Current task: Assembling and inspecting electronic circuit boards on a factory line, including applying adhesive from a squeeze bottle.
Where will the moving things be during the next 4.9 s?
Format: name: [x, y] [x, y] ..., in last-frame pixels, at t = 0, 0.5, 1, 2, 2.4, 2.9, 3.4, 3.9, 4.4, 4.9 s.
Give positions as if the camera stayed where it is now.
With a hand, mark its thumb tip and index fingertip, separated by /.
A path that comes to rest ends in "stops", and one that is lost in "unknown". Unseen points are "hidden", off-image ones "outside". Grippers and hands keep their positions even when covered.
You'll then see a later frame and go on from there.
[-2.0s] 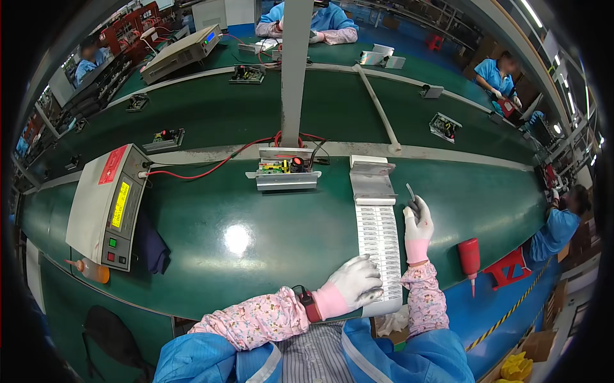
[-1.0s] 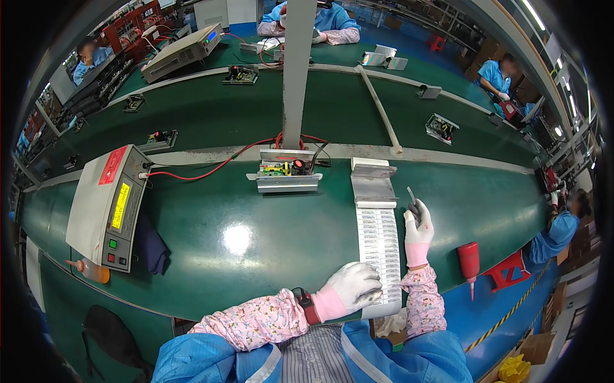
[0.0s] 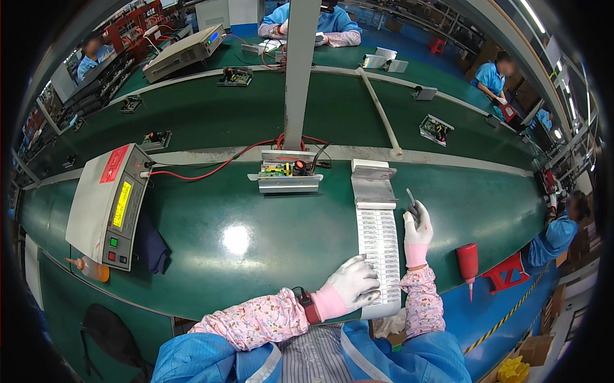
circuit board in aluminium housing: [436, 129] [436, 129] [436, 129] [431, 115] [419, 114] [420, 121] [298, 295] [302, 299] [300, 296] [291, 295]
thin metal tweezers: [412, 198] [411, 198] [412, 198] [422, 118] [423, 98] [439, 106] hidden hidden hidden hidden
left hand: [378, 294]/[378, 284] [379, 295]/[378, 284] [379, 295]/[379, 282] [393, 278]/[394, 265] [389, 275]/[390, 264] [377, 293]/[378, 282] [337, 280]/[340, 266] [307, 261]/[308, 253] stops

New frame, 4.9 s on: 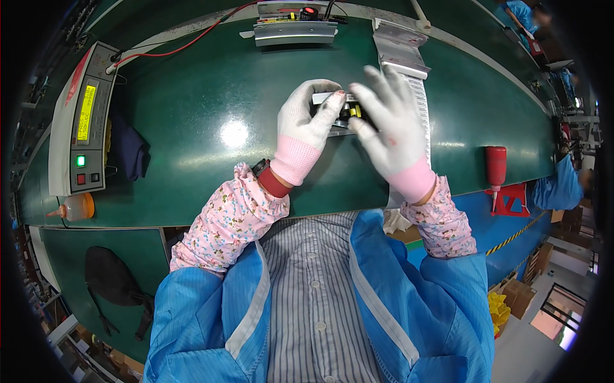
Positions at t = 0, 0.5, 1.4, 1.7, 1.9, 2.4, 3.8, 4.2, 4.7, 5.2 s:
circuit board in aluminium housing: [343, 113] [353, 116] [383, 85] [366, 90] [356, 91] [345, 89] [349, 87] [352, 87] [353, 86] [352, 95]
red squeeze bottle: [495, 167] [495, 167] [491, 159] [514, 144] [472, 144] [446, 148] [457, 150] [457, 153] [453, 150] [487, 148]
left hand: [341, 100]/[337, 92] [332, 93]/[321, 76] [365, 120]/[370, 97] [360, 127]/[357, 101] [355, 132]/[349, 105] [351, 132]/[352, 110] [350, 115]/[353, 92] [353, 116]/[357, 95] [352, 115]/[356, 93] [350, 135]/[359, 76]
right hand: [367, 114]/[371, 85] [384, 109]/[385, 80] [488, 169]/[500, 166] [507, 145]/[500, 135] [459, 154]/[476, 114] [398, 151]/[447, 112] [433, 149]/[463, 124] [429, 152]/[462, 126] [436, 148]/[458, 129] [509, 165]/[479, 119]

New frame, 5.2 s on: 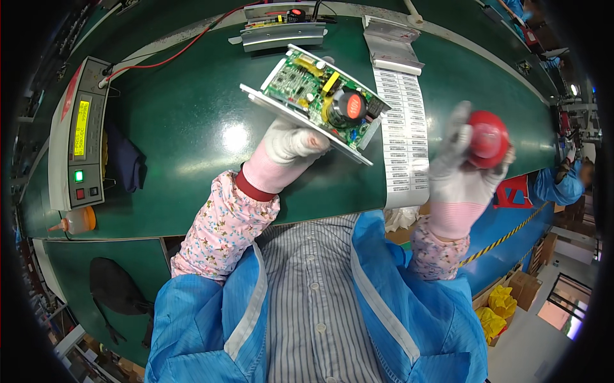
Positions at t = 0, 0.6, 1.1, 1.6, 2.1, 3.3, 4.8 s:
circuit board in aluminium housing: [319, 101] [351, 106] [350, 93] [342, 115] [329, 132] [345, 127] [316, 130]
circuit board in aluminium housing: [281, 19] [281, 19] [281, 19] [281, 19] [281, 19] [281, 19] outside
red squeeze bottle: [485, 139] [495, 136] [497, 157] [501, 128] [468, 109] [496, 151] [497, 171]
black test lead: [317, 9] [317, 9] [317, 9] [317, 9] [317, 9] [317, 9] [344, 32]
left hand: [328, 141]/[337, 76] [356, 153]/[340, 63] [340, 139]/[355, 96] [305, 104]/[345, 98] [307, 85]/[350, 103] [328, 102]/[344, 101] [231, 3]/outside
right hand: [507, 158]/[471, 110] [473, 145]/[493, 109] [464, 151]/[504, 128] [490, 126]/[489, 106] [458, 120]/[455, 89] [499, 146]/[492, 143] [327, 47]/[329, 46]

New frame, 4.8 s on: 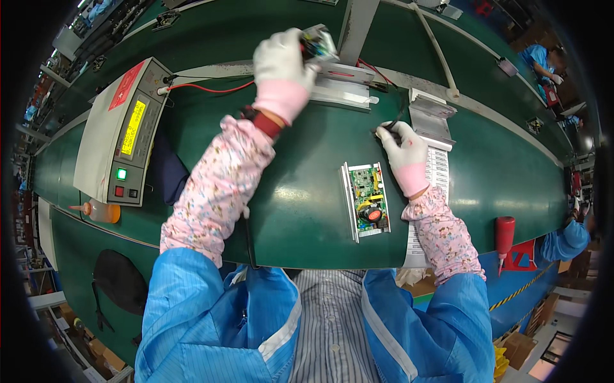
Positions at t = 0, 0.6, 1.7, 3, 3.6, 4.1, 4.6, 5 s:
circuit board in aluminium housing: [366, 200] [366, 200] [357, 169] [344, 82] stops
circuit board in aluminium housing: [317, 46] [232, 54] stops
strip of barcode labels: [436, 177] [436, 177] [436, 177] [436, 177] [436, 177] [432, 196] [437, 192] [447, 198]
black test lead: [398, 115] [400, 119] [393, 139] [384, 76] stops
left hand: [313, 69]/[304, 50] [337, 148]/[347, 120] [357, 202]/[355, 195] [114, 202]/[92, 199] [351, 214]/[353, 196] [454, 258]/[457, 251] [457, 251]/[459, 247] [462, 255]/[463, 249]
right hand: [384, 131]/[385, 129] [383, 136]/[383, 133] [380, 173]/[388, 170] [387, 186]/[388, 171] [461, 243]/[461, 236] [455, 266]/[451, 263] [448, 268]/[451, 266] [452, 279]/[454, 273]

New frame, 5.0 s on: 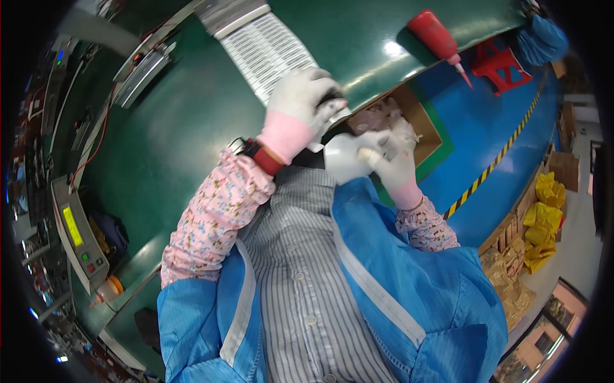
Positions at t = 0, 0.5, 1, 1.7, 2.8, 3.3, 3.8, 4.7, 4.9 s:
red squeeze bottle: [435, 36] [435, 36] [415, 38] [383, 49] hidden hidden hidden [393, 49] [387, 39]
scrap of white backing paper: [349, 157] [469, 81] [446, 93] [441, 111] [432, 113] [441, 113] [439, 118] [445, 117] [440, 132]
left hand: [339, 106]/[334, 97] [368, 94]/[365, 84] [422, 79]/[433, 58] [402, 72]/[426, 52] unknown
right hand: [368, 144]/[369, 134] [485, 83]/[471, 70] [458, 89]/[451, 89] [457, 112]/[451, 108] [443, 104]/[435, 102] [455, 107]/[446, 105] [448, 111]/[435, 111] [454, 110]/[450, 108] [447, 125]/[445, 124]

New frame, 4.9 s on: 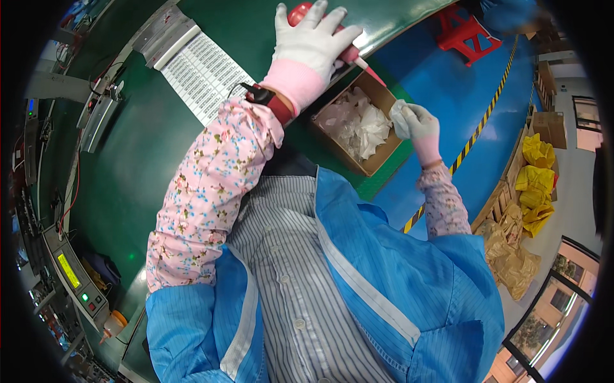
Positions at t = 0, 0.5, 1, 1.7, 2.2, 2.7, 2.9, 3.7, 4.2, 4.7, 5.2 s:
red squeeze bottle: [321, 31] [330, 26] [319, 21] [319, 21] [319, 21] [298, 20] [302, 19] [216, 27] [216, 27] hidden hidden
thin metal tweezers: hidden hidden hidden hidden hidden [257, 3] outside [124, 44] [146, 24] outside outside
strip of barcode labels: [208, 80] [208, 80] [208, 80] [220, 97] [212, 93] [219, 93] [218, 94] [230, 87] stops
scrap of white backing paper: [399, 119] [386, 122] hidden hidden hidden hidden hidden hidden hidden hidden hidden
left hand: [338, 53]/[355, 25] [330, 56]/[338, 12] [243, 105]/[224, 58] [206, 177]/[186, 149] [183, 163]/[190, 137] [193, 177]/[199, 155] [183, 166]/[181, 147] [175, 165]/[171, 151] [176, 157]/[172, 145] unknown
right hand: [406, 110]/[404, 109] [388, 108]/[389, 105] [308, 133]/[304, 117] [247, 124]/[244, 102] [241, 125]/[237, 107] [263, 40]/[276, 1] [276, 38]/outside [137, 67]/[127, 40] [149, 32]/[155, 11] outside outside

